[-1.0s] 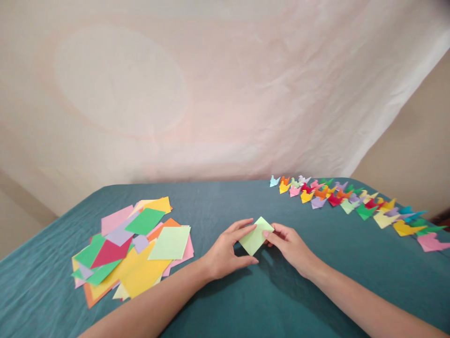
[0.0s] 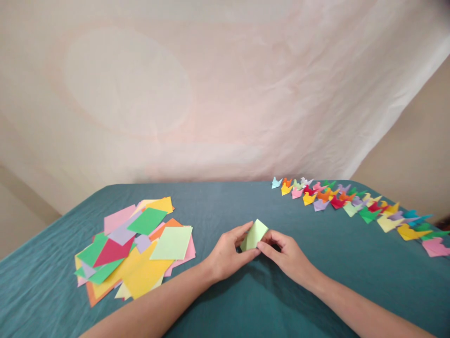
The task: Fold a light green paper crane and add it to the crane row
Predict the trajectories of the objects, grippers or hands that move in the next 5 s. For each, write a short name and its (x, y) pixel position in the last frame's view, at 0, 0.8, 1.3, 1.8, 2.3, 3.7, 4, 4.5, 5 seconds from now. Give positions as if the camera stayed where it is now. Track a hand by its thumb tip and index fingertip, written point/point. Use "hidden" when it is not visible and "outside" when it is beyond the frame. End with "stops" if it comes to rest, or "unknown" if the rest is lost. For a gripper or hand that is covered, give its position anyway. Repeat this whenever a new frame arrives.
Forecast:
left hand: (260, 253)/(257, 223) (252, 234)/(254, 217) (244, 240)/(248, 212) (246, 252)/(255, 229) (238, 244)/(251, 241) (240, 233)/(243, 224) (270, 282)/(268, 247) (268, 291)/(266, 246) (266, 290)/(265, 245)
right hand: (259, 245)/(262, 250) (263, 239)/(269, 237) (268, 235)/(263, 230) (267, 236)/(261, 232) (267, 237)/(260, 236) (262, 230)/(261, 237) (261, 231)/(260, 237) (262, 231)/(260, 235) (263, 229)/(262, 233)

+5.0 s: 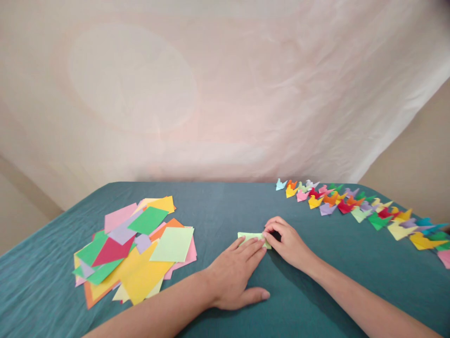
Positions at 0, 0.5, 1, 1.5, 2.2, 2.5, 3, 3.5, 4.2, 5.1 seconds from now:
right hand: (267, 233)/(266, 237) (268, 233)/(266, 237) (268, 234)/(267, 236) (273, 233)/(264, 233) (272, 239)/(256, 237) (272, 238)/(255, 236) (271, 238)/(255, 237) (263, 248)/(249, 246) (267, 254)/(256, 257) (271, 256)/(269, 261)

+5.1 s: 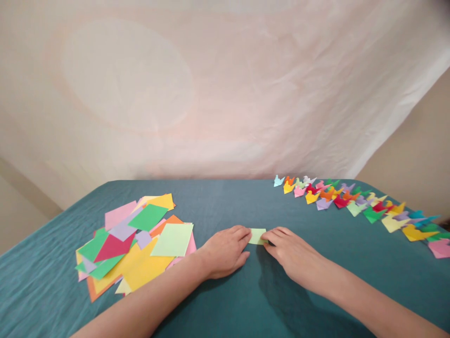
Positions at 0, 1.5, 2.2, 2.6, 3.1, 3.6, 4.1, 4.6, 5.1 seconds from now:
light green origami paper: (252, 237) (252, 235) (252, 236) (252, 236) (251, 236) (253, 237) (244, 228) (242, 230) (245, 236)
left hand: (251, 255)/(256, 237) (252, 261)/(257, 245) (245, 256)/(242, 249) (244, 260)/(238, 249) (244, 240)/(237, 243) (241, 237)/(241, 223) (241, 223)/(238, 231) (240, 222)/(239, 231) (243, 228)/(240, 236)
right hand: (268, 249)/(266, 254) (268, 248)/(256, 243) (266, 248)/(256, 245) (270, 248)/(257, 249) (260, 241)/(256, 237) (253, 234)/(256, 235) (249, 230)/(254, 239) (250, 230)/(256, 245) (252, 228)/(253, 237)

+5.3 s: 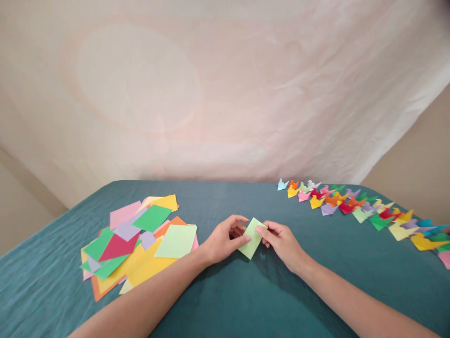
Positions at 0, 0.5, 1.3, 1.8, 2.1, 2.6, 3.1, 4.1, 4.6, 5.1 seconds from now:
left hand: (251, 238)/(250, 226) (251, 240)/(253, 230) (247, 233)/(250, 228) (248, 237)/(251, 225) (246, 229)/(248, 221) (245, 229)/(248, 222) (245, 229)/(248, 222) (252, 238)/(247, 245) (251, 238)/(247, 248) (250, 231)/(245, 247)
right hand: (259, 227)/(260, 237) (259, 227)/(261, 239) (261, 226)/(262, 224) (259, 230)/(255, 228) (259, 235)/(254, 228) (258, 235)/(254, 230) (256, 239)/(251, 233) (259, 233)/(258, 239) (259, 233)/(259, 243) (256, 235)/(259, 245)

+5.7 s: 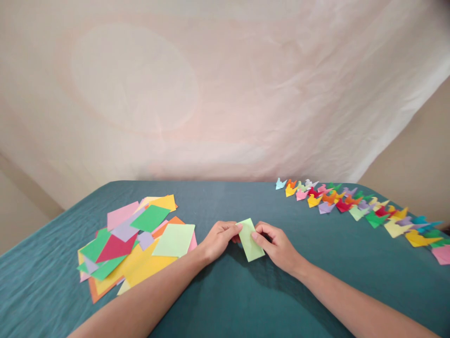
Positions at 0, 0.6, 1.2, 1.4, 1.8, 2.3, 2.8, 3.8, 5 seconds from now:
light green origami paper: (250, 240) (244, 233) (249, 238) (250, 237) (251, 231) (247, 237) (246, 234) (247, 234) (248, 237)
left hand: (244, 225)/(242, 242) (234, 216)/(236, 231) (240, 223)/(240, 240) (243, 225)/(246, 212) (248, 237)/(249, 221) (247, 234)/(248, 225) (247, 233)/(250, 221) (246, 233)/(250, 222) (249, 239)/(251, 225)
right hand: (254, 234)/(257, 243) (253, 236)/(257, 245) (253, 236)/(252, 234) (254, 234)/(259, 229) (254, 233)/(259, 230) (260, 227)/(258, 225) (258, 231)/(257, 225) (257, 236)/(255, 226) (257, 235)/(255, 228)

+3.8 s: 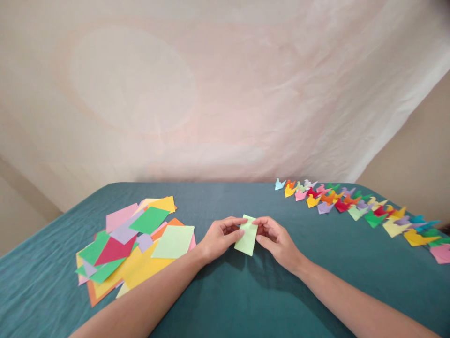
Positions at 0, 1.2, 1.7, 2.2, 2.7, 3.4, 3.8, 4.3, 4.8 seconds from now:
light green origami paper: (247, 235) (248, 238) (247, 235) (247, 233) (245, 234) (246, 236) (250, 238) (260, 259) (259, 253)
left hand: (246, 233)/(249, 223) (248, 239)/(251, 226) (247, 236)/(249, 228) (246, 233)/(247, 228) (245, 232)/(246, 226) (247, 232)/(249, 232) (249, 230)/(249, 234) (264, 248)/(260, 253) (260, 244)/(258, 247)
right hand: (257, 236)/(255, 226) (256, 236)/(254, 229) (259, 231)/(256, 228) (259, 230)/(255, 228) (258, 231)/(253, 229) (256, 228)/(253, 234) (261, 232)/(259, 241) (278, 250)/(273, 261) (265, 261)/(265, 262)

